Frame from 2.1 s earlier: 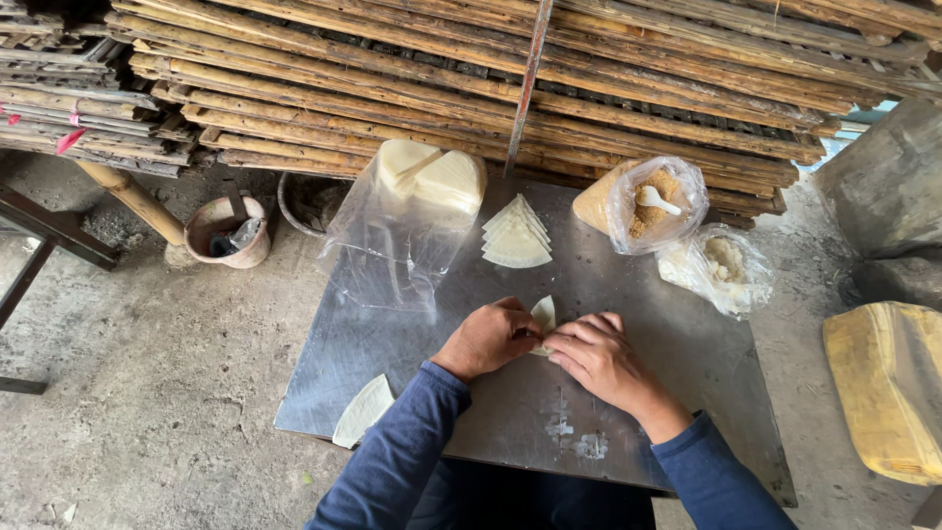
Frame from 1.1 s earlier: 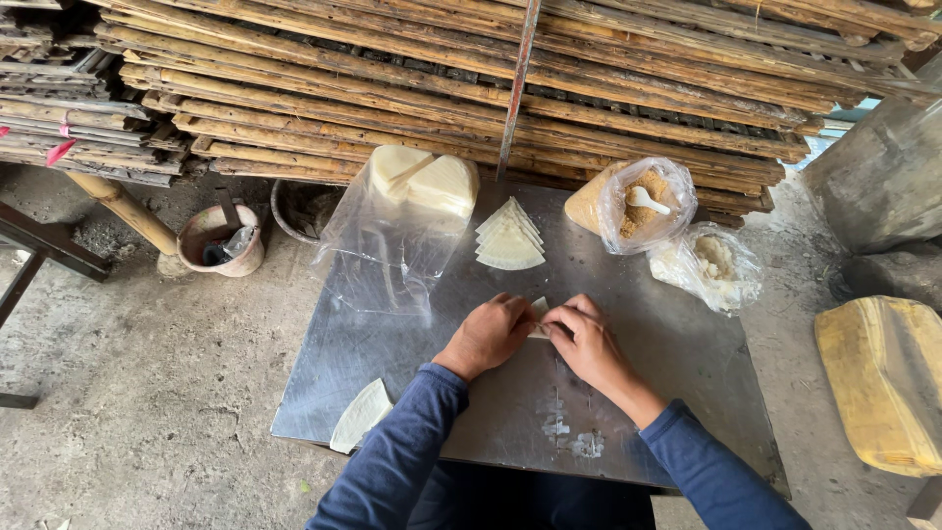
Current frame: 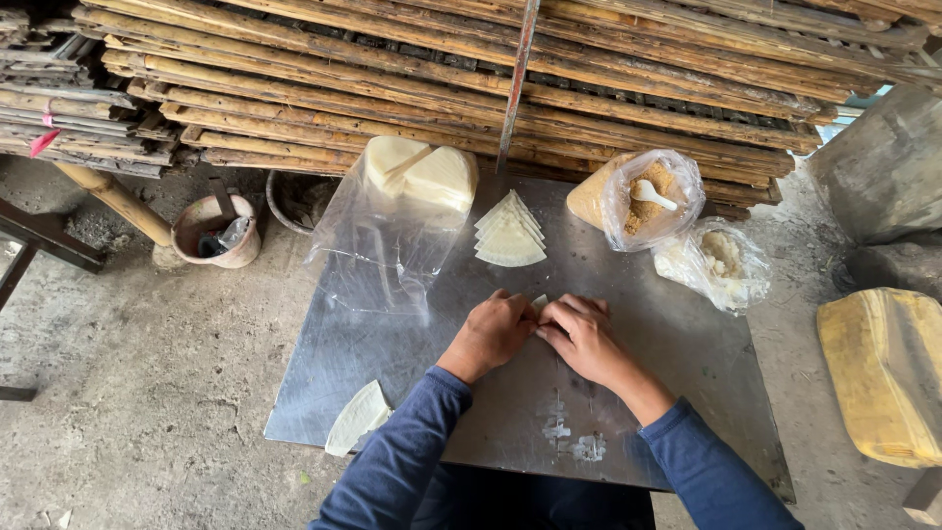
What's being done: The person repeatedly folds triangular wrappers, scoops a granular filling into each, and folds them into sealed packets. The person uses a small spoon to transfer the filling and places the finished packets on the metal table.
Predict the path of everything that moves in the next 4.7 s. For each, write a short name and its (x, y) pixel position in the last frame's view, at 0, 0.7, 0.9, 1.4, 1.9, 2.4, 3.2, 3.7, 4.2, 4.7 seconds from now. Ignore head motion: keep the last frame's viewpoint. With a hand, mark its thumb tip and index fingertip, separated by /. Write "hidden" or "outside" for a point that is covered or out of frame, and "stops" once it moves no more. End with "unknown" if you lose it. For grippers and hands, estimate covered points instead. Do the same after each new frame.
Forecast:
triangular pastry wrapper: (537, 308) (537, 307) (536, 309) (536, 307) (537, 299) (538, 287) (539, 281) (535, 288) (541, 291) (546, 293)
left hand: (531, 321)/(529, 317) (528, 309)/(528, 304) (533, 307)/(527, 304) (531, 305)/(528, 299) (533, 302)/(529, 298) (494, 266)/(496, 257) (483, 261)/(483, 255) (482, 263)/(484, 259) (524, 292)/(527, 280) (532, 294)/(533, 282)
right hand: (540, 330)/(546, 323) (542, 317)/(544, 310) (542, 317)/(543, 305) (544, 312)/(542, 298) (547, 306)/(546, 290) (545, 303)/(547, 273) (551, 280)/(548, 270) (540, 295)/(544, 276) (542, 298)/(540, 284) (543, 300)/(542, 289)

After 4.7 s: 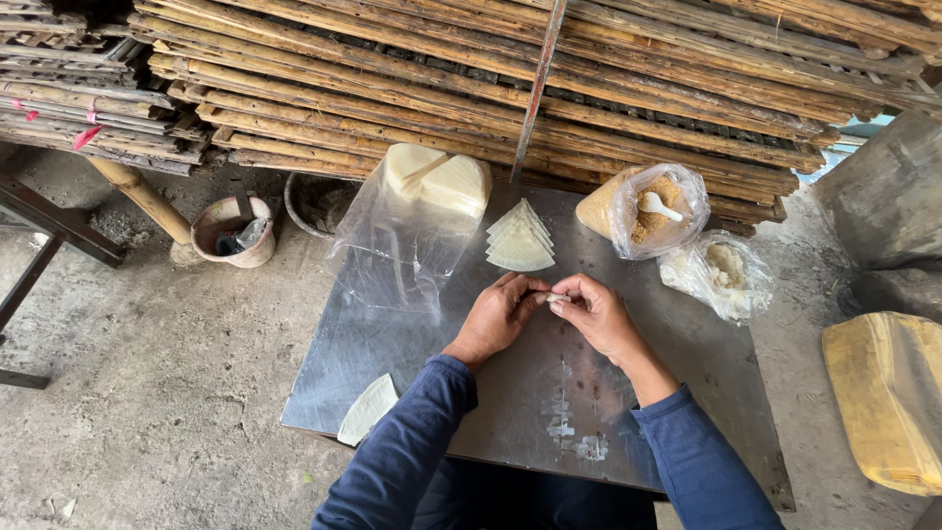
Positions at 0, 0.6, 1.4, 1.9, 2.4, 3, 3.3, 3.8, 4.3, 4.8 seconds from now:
triangular pastry wrapper: (520, 252) (520, 252) (520, 252) (520, 252) (520, 252) (520, 252) (508, 244) (513, 240) (575, 244) (542, 331)
left hand: (544, 297)/(545, 286) (538, 288)/(542, 285) (511, 265)/(507, 267) (492, 262)/(491, 257) (480, 258)/(483, 250) (481, 257)/(484, 250) (481, 256)/(483, 249) (483, 257)/(484, 249) (506, 262)/(510, 264) (532, 323)/(520, 307)
right hand: (552, 304)/(552, 293) (548, 307)/(555, 283) outside (522, 479)/(521, 472) (548, 408)/(538, 391) (527, 264)/(518, 254) (516, 267)/(515, 256) (534, 244)/(533, 241) (593, 240)/(590, 243) (546, 358)/(545, 349)

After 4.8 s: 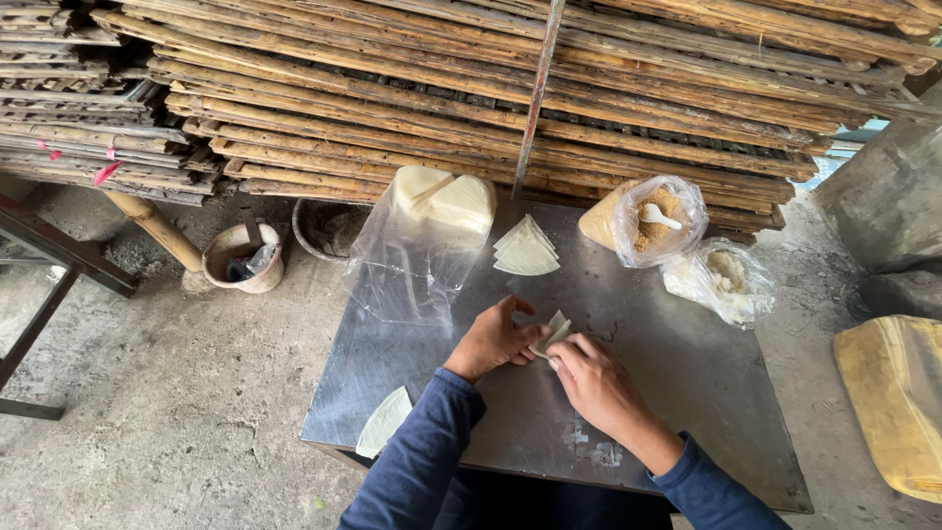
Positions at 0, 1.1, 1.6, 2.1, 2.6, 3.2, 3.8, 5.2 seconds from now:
triangular pastry wrapper: (552, 336) (554, 349) (561, 355) (560, 350) stops
small white plastic spoon: (658, 216) (658, 216) (661, 217) (650, 212) (654, 223) (652, 237) (644, 275) (563, 350)
left hand: (541, 329)/(529, 315) (537, 355)/(530, 335) (536, 357)/(528, 337) (537, 354)/(523, 336) (538, 355)/(525, 338) (536, 356)/(525, 340) (533, 355)/(523, 338) (528, 352)/(523, 336)
right hand: (556, 363)/(555, 355) (583, 366)/(585, 363) (682, 239)/(688, 227) (660, 222)/(668, 217) (667, 238)/(675, 229) (669, 246)/(672, 248) (676, 302)/(671, 299) (603, 372)/(593, 352)

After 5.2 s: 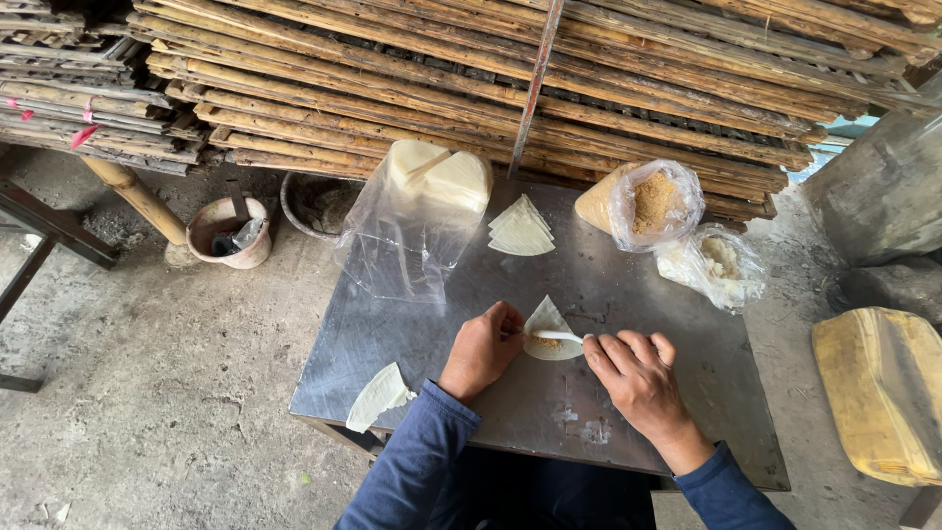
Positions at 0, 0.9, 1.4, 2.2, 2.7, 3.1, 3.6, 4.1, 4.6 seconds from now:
small white plastic spoon: (558, 336) (643, 213) (650, 217) stops
left hand: (522, 337)/(516, 321) (527, 331)/(522, 318) (533, 338)/(529, 322) (534, 339)/(538, 335) (536, 337)/(538, 334) (539, 338)/(539, 334) (545, 348)/(541, 335) (548, 355)/(540, 337) (540, 325)/(538, 318)
right hand: (597, 359)/(588, 339) (645, 236)/(648, 214) (575, 355)/(573, 344) (576, 348)/(578, 344) (571, 338)/(569, 328) (556, 349)/(554, 337) (555, 351)/(552, 339) (557, 345)/(555, 334) (560, 328)/(559, 323)

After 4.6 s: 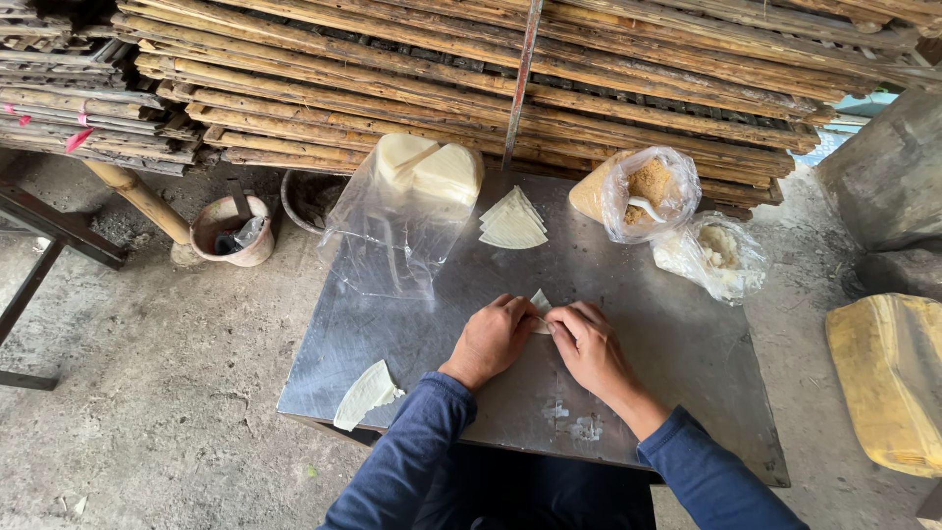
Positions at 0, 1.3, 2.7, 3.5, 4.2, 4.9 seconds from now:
triangular pastry wrapper: (540, 314) (539, 312) (536, 303) (537, 299) (538, 284) (564, 294)
left hand: (532, 321)/(531, 313) (533, 323)/(527, 324) (531, 304)/(525, 300) (526, 295)/(523, 296) (515, 277)/(512, 271) (511, 273)/(512, 267)
right hand: (553, 324)/(551, 319) (540, 335)/(547, 328) (546, 310)/(544, 306) (544, 307)/(545, 302) (541, 310)/(549, 258) (577, 311)/(572, 300)

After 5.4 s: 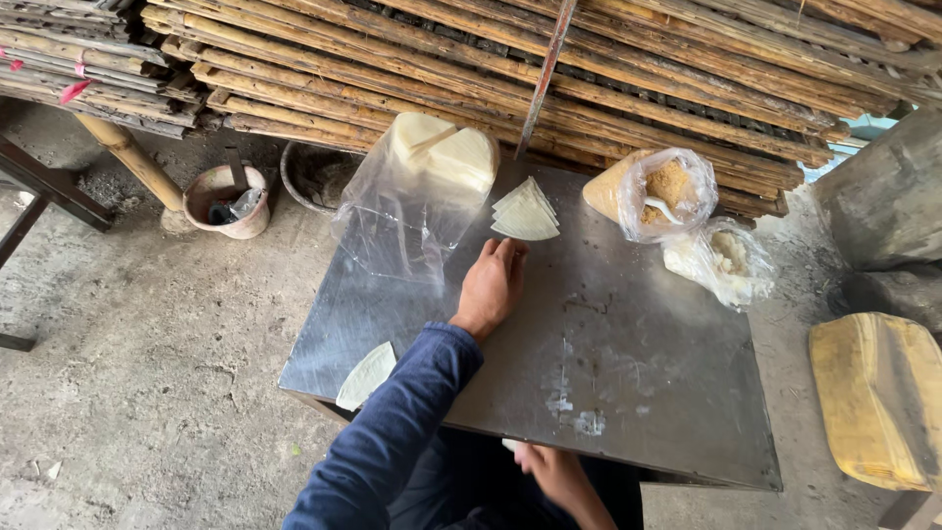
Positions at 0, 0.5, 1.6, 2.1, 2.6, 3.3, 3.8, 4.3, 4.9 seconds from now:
triangular pastry wrapper: (524, 218) (524, 218) (555, 210) (577, 229) (547, 303) (548, 320) (548, 320) (550, 322) (543, 327)
small white plastic spoon: (661, 208) (661, 208) (661, 208) (661, 208) (661, 208) (661, 208) (675, 189) (675, 201) (678, 235)
left hand: (520, 257)/(520, 251) (497, 241)/(493, 225) (499, 244)/(496, 227) (500, 245)/(500, 235) (504, 247)/(506, 248) (518, 287)/(505, 288) (521, 320)/(515, 316) (524, 327)/(514, 307) (517, 328)/(507, 312)
right hand: (523, 446)/(518, 449) (540, 527)/(524, 504) (575, 207)/(571, 210) (594, 215)/(589, 217) (554, 326)/(553, 323) (670, 252)/(678, 231) (692, 205)/(698, 199) (700, 211)/(699, 209) (717, 263)/(712, 256)

